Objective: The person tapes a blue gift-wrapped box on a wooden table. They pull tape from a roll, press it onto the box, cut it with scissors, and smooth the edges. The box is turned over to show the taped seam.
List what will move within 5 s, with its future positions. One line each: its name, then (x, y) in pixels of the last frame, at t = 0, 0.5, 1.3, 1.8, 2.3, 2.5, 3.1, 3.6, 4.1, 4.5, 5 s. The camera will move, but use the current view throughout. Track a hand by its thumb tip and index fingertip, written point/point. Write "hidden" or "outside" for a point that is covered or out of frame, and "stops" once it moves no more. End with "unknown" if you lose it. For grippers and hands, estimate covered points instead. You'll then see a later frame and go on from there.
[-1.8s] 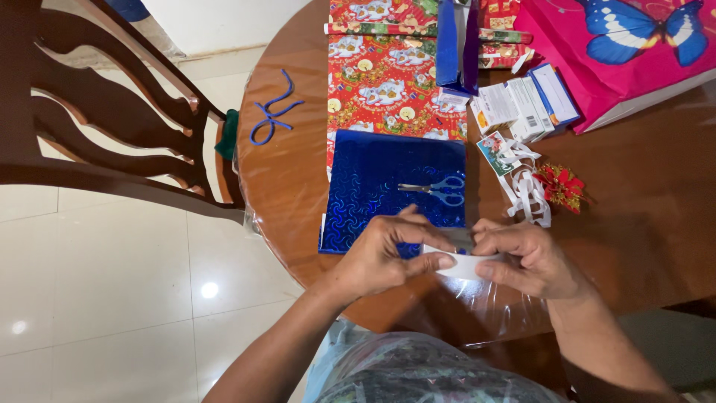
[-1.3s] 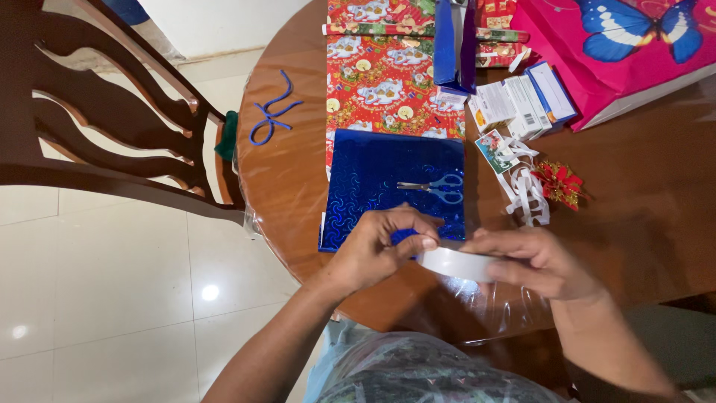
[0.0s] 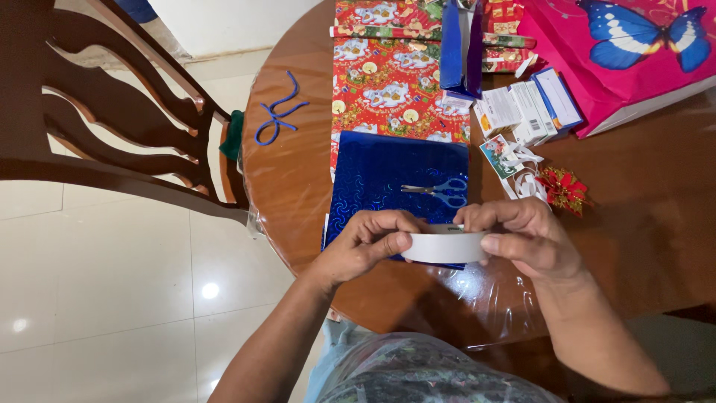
white tape roll: (445, 244) (442, 242) (432, 239) (427, 238) (415, 215) (411, 182) (424, 241) (429, 246) (437, 239) (429, 244) (417, 240)
left hand: (412, 239)/(425, 241) (406, 235)/(419, 246) (392, 239)/(410, 235) (416, 244)/(419, 245) (389, 207)/(396, 194) (396, 218)/(391, 194) (395, 270)/(426, 241) (401, 266)/(418, 253) (401, 268)/(421, 248) (407, 255)/(419, 254) (378, 248)/(399, 244)
right hand: (491, 246)/(477, 245) (484, 240)/(465, 224) (484, 236)/(459, 225) (447, 238)/(436, 231) (440, 219)/(428, 210) (420, 207)/(420, 192) (457, 204)/(436, 211) (462, 216)/(452, 217) (478, 197)/(464, 214) (463, 219)/(454, 221) (467, 230)/(447, 216)

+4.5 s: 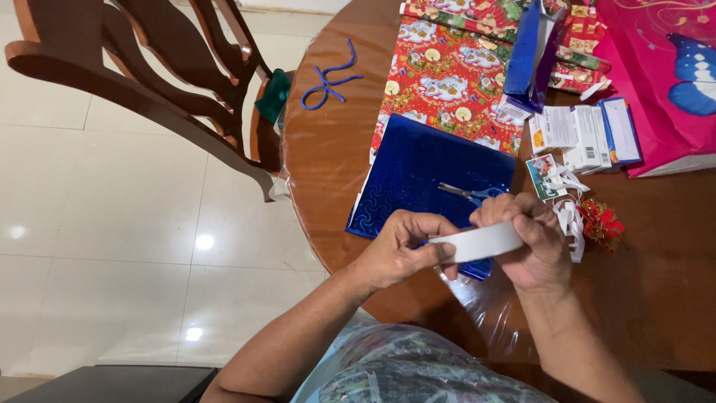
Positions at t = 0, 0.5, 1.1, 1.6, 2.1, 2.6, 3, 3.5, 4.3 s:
white tape roll: (477, 243) (462, 237) (463, 242) (465, 245) (461, 250) (470, 253) (476, 252) (475, 255) (467, 254)
left hand: (451, 249)/(462, 250) (423, 235)/(443, 236) (427, 243)/(444, 244) (433, 245)/(448, 246) (453, 255)/(457, 255) (446, 260)/(467, 249) (447, 257)/(473, 244) (442, 257)/(466, 246) (458, 255)/(461, 255)
right hand: (521, 224)/(509, 224) (514, 237)/(497, 219) (508, 243)/(496, 231) (514, 248)/(498, 232) (488, 252)/(479, 237) (515, 249)/(498, 238) (526, 247)/(504, 232) (521, 252)/(505, 241) (488, 256)/(475, 241)

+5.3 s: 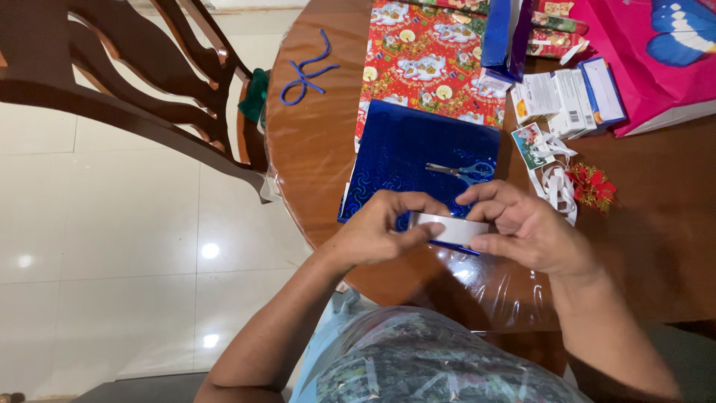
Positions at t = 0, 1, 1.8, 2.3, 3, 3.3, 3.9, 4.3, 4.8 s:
white tape roll: (450, 229) (457, 237) (459, 237) (460, 236) (457, 232) (459, 229) (465, 229) (469, 232) (473, 231)
left hand: (434, 231)/(443, 223) (438, 244)/(447, 234) (436, 245)/(431, 238) (429, 247)/(431, 242) (438, 239)/(458, 222) (442, 245)/(454, 227) (443, 237)/(451, 228) (439, 240)/(452, 230) (441, 243)/(443, 238)
right hand: (474, 246)/(461, 202) (465, 251)/(456, 213) (459, 252)/(447, 219) (459, 251)/(448, 217) (469, 241)/(460, 209) (468, 234)/(465, 209) (491, 230)/(484, 205) (482, 242)/(478, 209) (482, 242)/(479, 211)

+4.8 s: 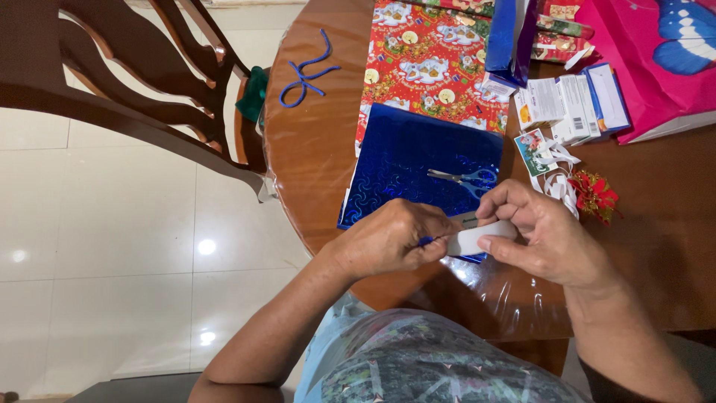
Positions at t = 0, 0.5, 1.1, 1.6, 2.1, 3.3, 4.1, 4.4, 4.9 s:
white tape roll: (477, 235) (478, 231) (477, 230) (474, 227) (472, 227) (466, 221) (469, 221) (477, 176) (484, 215)
left hand: (444, 246)/(446, 242) (446, 243)/(449, 234) (463, 250)/(470, 217) (467, 259)/(479, 221) (454, 255)/(466, 223) (457, 242)/(466, 227) (446, 241)/(464, 222) (437, 204)/(439, 169) (459, 224)/(479, 221)
right hand: (485, 246)/(482, 214) (475, 247)/(474, 217) (515, 231)/(514, 205) (484, 239)/(487, 218) (515, 229)/(505, 218) (481, 236)/(476, 219) (480, 224)/(478, 211) (496, 203)/(514, 187) (528, 198)/(505, 196)

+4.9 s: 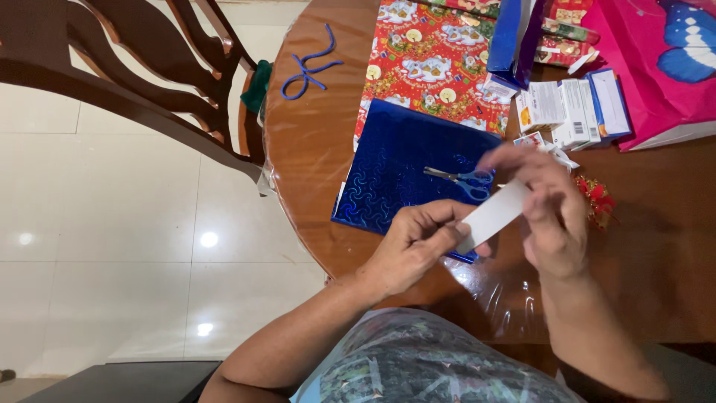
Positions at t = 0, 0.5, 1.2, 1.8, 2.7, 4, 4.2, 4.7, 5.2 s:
white tape roll: (490, 217) (485, 223) (484, 228) (484, 230) (485, 230) (487, 234) (485, 236) (490, 232) (493, 230)
left hand: (464, 225)/(484, 223) (457, 227)/(475, 228) (457, 234)/(476, 230) (449, 239)/(468, 239) (451, 237)/(467, 221) (444, 243)/(462, 226) (442, 240)/(467, 221) (447, 241)/(462, 224) (449, 233)/(464, 218)
right hand: (535, 201)/(511, 198) (510, 202)/(501, 202) (501, 211)/(497, 213) (490, 221)/(492, 219) (495, 215)/(498, 221) (492, 221)/(494, 223) (492, 219)/(493, 222) (491, 214)/(492, 218) (500, 211)/(498, 210)

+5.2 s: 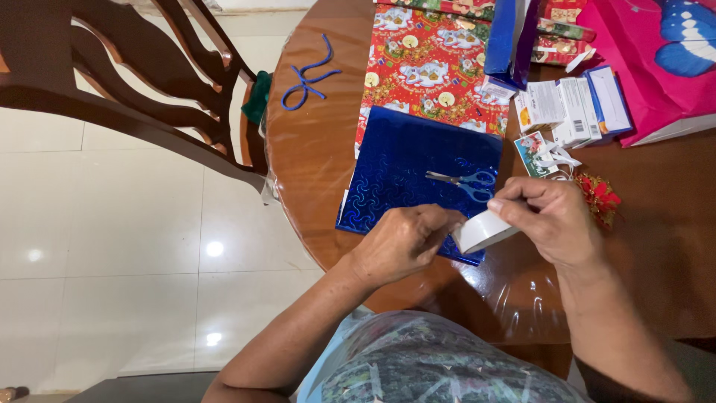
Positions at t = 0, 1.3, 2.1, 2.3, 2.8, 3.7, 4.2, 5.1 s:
white tape roll: (489, 228) (496, 231) (486, 235) (486, 235) (480, 238) (466, 205) (437, 196) (444, 202)
left hand: (446, 232)/(460, 217) (450, 239)/(459, 227) (466, 244)/(474, 235) (465, 246)/(472, 238) (462, 242)/(464, 240) (445, 212)/(459, 210) (460, 224)/(461, 217) (464, 229)/(464, 234)
right hand: (496, 209)/(494, 208) (491, 208)/(490, 209) (519, 229)/(517, 237) (515, 236)/(514, 231) (505, 244)/(508, 238) (493, 210)/(493, 204) (480, 214)/(480, 205) (484, 227)/(487, 213)

